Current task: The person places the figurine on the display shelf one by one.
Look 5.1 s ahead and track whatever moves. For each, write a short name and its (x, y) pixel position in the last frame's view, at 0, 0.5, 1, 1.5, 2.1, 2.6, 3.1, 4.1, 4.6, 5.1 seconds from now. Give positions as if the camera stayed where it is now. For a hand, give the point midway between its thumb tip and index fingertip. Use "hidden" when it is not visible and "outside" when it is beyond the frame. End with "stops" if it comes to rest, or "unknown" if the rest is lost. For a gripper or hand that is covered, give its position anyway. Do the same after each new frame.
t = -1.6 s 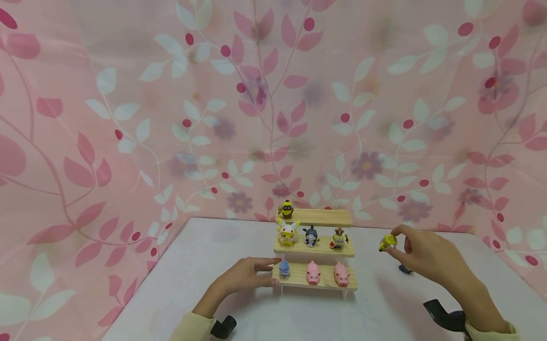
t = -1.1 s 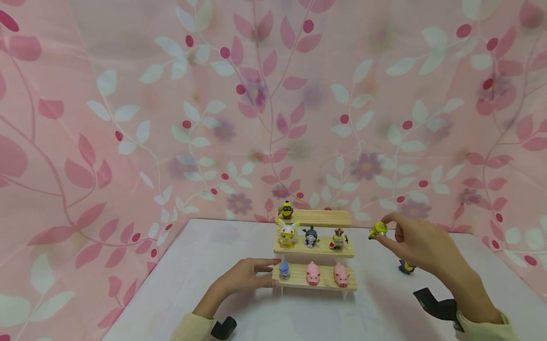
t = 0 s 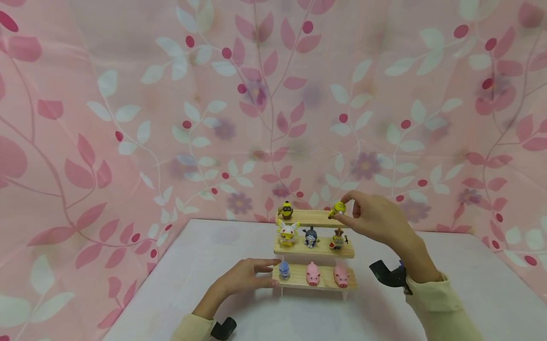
yellow minion figurine with gray outfit: (338, 208) (323, 205) (314, 207) (310, 211) stops
right hand: (339, 213) (324, 208) (313, 210) (307, 212) (313, 212) (325, 216) (341, 226) (374, 247) (387, 255) (398, 258)

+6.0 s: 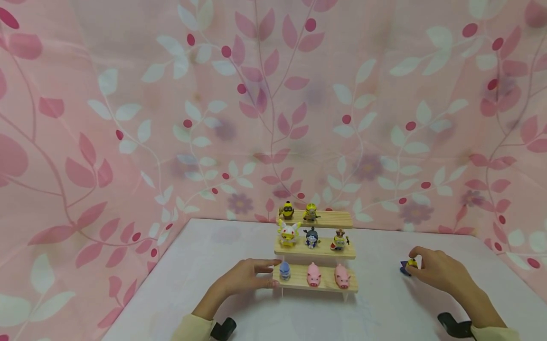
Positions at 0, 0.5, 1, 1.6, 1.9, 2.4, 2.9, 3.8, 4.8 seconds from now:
yellow minion figurine with blue cape: (409, 267) (409, 267) (410, 266) (403, 252) (399, 245) (384, 229) (368, 217) (344, 212) (336, 212)
right hand: (409, 268) (409, 270) (410, 268) (404, 256) (399, 248) (384, 232) (369, 220) (345, 211) (336, 212)

